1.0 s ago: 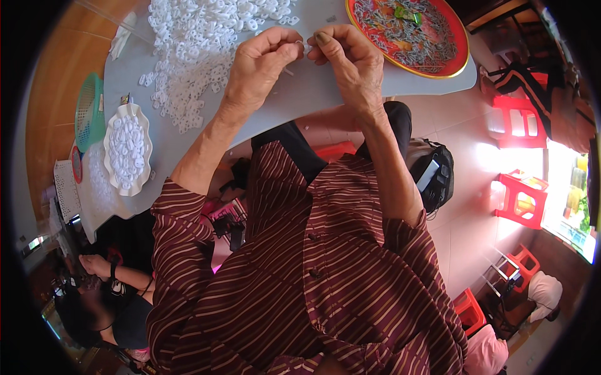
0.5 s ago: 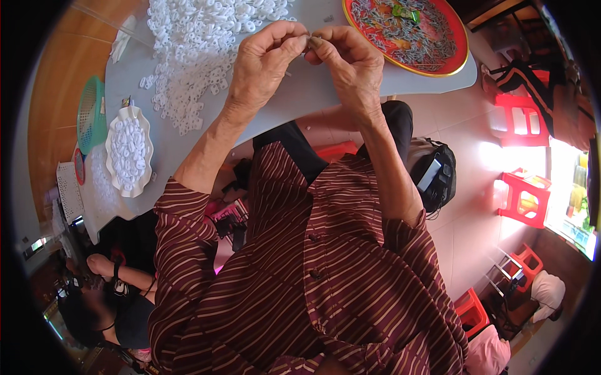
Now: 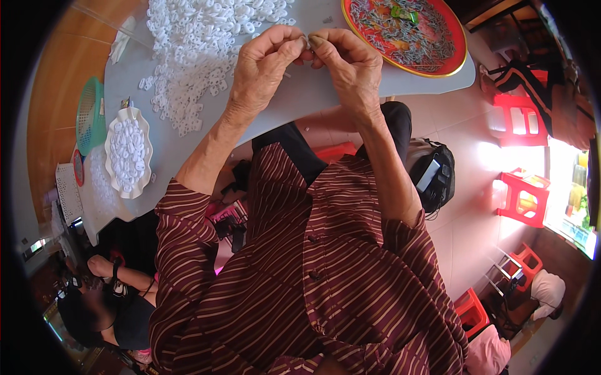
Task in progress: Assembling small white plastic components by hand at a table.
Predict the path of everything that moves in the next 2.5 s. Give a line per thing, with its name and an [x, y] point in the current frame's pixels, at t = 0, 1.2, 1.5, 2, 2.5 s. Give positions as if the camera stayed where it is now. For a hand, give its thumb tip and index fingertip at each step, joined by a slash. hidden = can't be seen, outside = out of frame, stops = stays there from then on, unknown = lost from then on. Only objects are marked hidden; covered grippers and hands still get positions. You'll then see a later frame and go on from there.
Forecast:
left hand: [299, 41]/[306, 42] [303, 46]/[312, 52] [303, 46]/[310, 51] [303, 47]/[310, 50] [306, 53]/[313, 53]
right hand: [317, 40]/[314, 40] [315, 41]/[313, 47] [318, 41]/[316, 47] stops

